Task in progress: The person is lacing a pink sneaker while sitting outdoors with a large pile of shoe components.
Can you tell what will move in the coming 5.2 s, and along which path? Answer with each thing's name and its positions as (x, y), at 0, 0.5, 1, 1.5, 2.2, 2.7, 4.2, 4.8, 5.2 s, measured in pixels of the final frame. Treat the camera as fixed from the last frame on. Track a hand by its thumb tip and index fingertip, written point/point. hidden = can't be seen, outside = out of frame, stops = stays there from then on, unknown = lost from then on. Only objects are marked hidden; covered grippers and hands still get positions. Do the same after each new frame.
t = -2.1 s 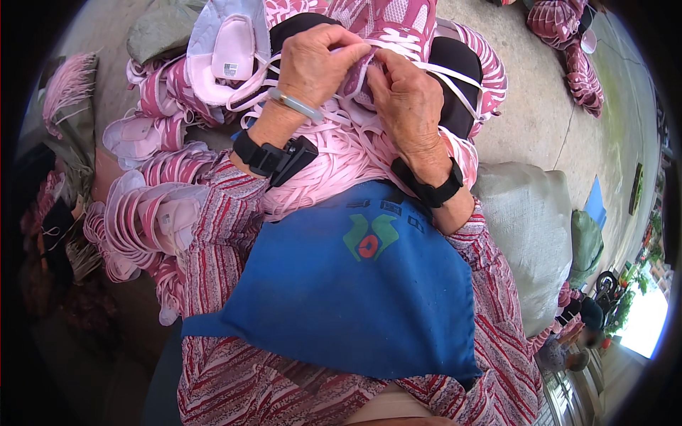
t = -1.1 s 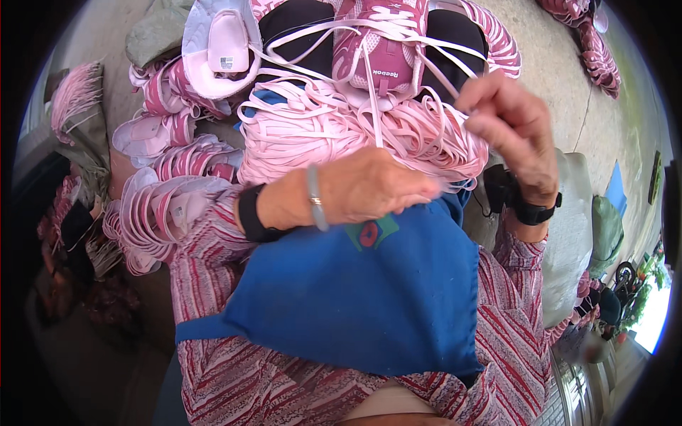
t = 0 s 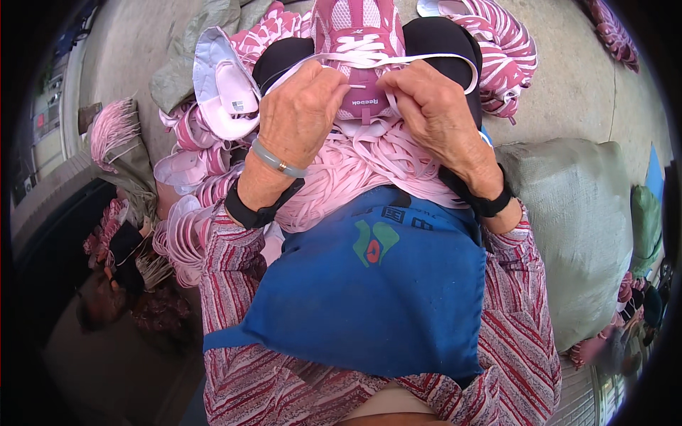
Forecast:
pink sneaker upper: (359, 48) (359, 46) (359, 31) (359, 49) (361, 45) (364, 44) (353, 37) (353, 58) (353, 58)
pink shoelace: (360, 53) (361, 51) (387, 52) (365, 51) (369, 51) (375, 50) (369, 54) (348, 58) (354, 55)
left hand: (345, 88)/(343, 76) (348, 76)/(340, 71) (365, 73)/(367, 67) (345, 77)/(345, 69) (345, 73)/(352, 63) (352, 75)/(357, 69) (373, 91)/(377, 72) (562, 346)/(564, 341) (457, 168)/(469, 159)
right hand: (395, 93)/(389, 83) (381, 84)/(383, 70) (382, 80)/(382, 66) (382, 82)/(380, 67) (383, 82)/(382, 67) (384, 81)/(382, 67) (397, 92)/(402, 89) (608, 95)/(566, 54) (421, 74)/(413, 64)

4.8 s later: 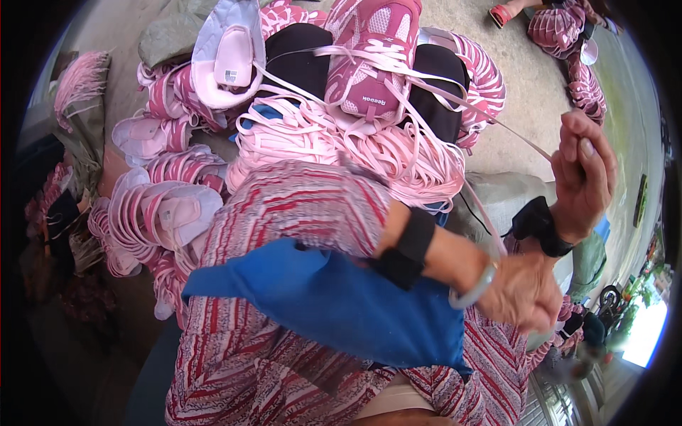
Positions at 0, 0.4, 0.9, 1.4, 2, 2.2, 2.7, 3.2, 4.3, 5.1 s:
pink sneaker upper: (377, 59) (377, 59) (383, 50) (380, 51) (379, 45) (383, 42) (376, 56) (376, 56) (381, 60) (382, 67)
left hand: (539, 321)/(537, 320) (448, 172)/(456, 167) (371, 68)/(364, 61) (366, 70)/(361, 63) (368, 69)/(368, 59) (375, 71)/(371, 59) (239, 1)/(238, 33) unknown
right hand: (578, 132)/(553, 102) (428, 90)/(423, 80) (396, 83)/(400, 77) (388, 88)/(388, 80) (386, 77)/(386, 65) (390, 76)/(392, 62) (310, 155)/(306, 124) (593, 180)/(578, 186) (388, 107)/(400, 91) (384, 107)/(399, 90)

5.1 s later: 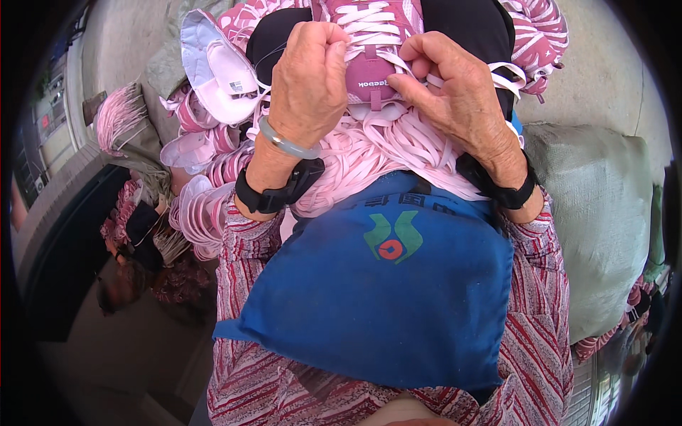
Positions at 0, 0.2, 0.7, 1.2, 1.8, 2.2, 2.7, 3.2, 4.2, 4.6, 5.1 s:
pink sneaker upper: (370, 37) (370, 39) (371, 37) (369, 37) (363, 46) (363, 52) (358, 42) (354, 22) (369, 19) (376, 23) (376, 23)
left hand: (344, 43)/(343, 38) (340, 48)/(335, 43) (350, 47)/(348, 37) (338, 41)/(343, 51) (344, 55)/(333, 51) (360, 51)/(355, 45) (349, 59)/(340, 49) (386, 108)/(384, 102) (333, 50)/(334, 38) (336, 65)/(330, 49) (346, 56)/(334, 42)
right hand: (397, 80)/(409, 56) (397, 80)/(409, 57) (397, 78)/(409, 58) (399, 73)/(411, 51) (381, 60)/(395, 49) (391, 50)/(399, 47) (398, 39)/(405, 39) (437, 91)/(435, 91) (389, 48)/(386, 40) (429, 36)/(435, 48) (447, 31)/(452, 45)

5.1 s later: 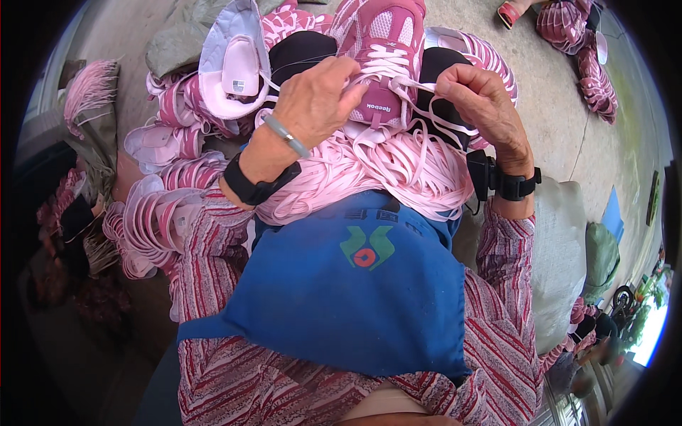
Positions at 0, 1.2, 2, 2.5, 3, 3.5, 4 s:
pink sneaker upper: (384, 62) (384, 62) (384, 62) (379, 79) (382, 82) stops
left hand: (359, 84)/(354, 71) (230, 87)/(244, 79) (336, 89)/(336, 78) (345, 74)/(344, 71) (340, 82)/(341, 76) (348, 80)/(344, 79) (354, 73)/(353, 74)
right hand: (442, 82)/(440, 93) (423, 110)/(420, 90) (491, 88)/(484, 77) (442, 126)/(445, 112) (432, 133)/(431, 126) (453, 129)/(451, 114) (426, 133)/(427, 129)

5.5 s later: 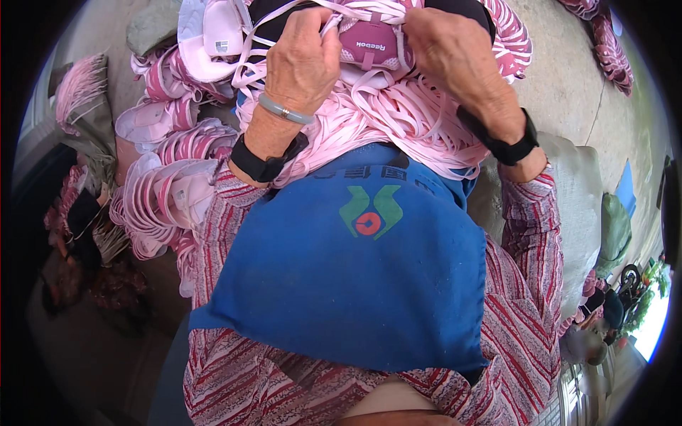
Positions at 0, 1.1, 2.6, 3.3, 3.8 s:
pink sneaker upper: (373, 27) outside outside outside (386, 3)
pink shoelace: (373, 11) outside outside (382, 2) (380, 4)
left hand: (339, 24)/(335, 5) (342, 7)/outside (348, 25)/(340, 11) (350, 28)/(341, 18) (419, 64)/(425, 93)
right hand: (412, 24)/(419, 24) (401, 28)/(406, 18) (354, 61)/(353, 47) (369, 36)/(372, 33) (416, 182)/(400, 186)

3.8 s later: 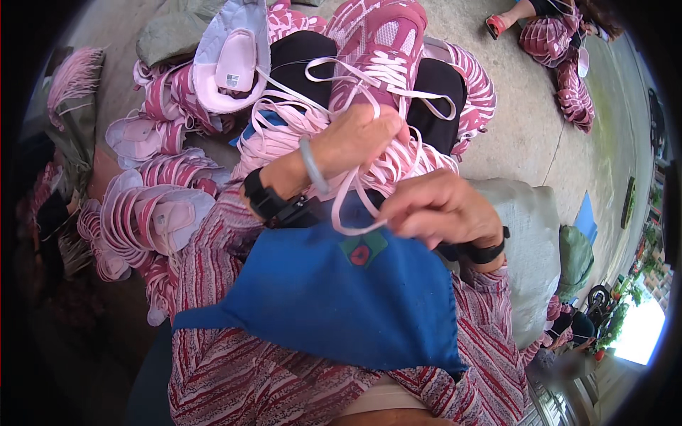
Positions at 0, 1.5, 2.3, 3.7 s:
left hand: (404, 125)/(404, 148) (358, 126)/(362, 113) (113, 53)/(118, 58) (345, 85)/(340, 85)
right hand: (400, 216)/(386, 220) (398, 169)/(386, 162) (478, 66)/(461, 48) (418, 109)/(417, 100)

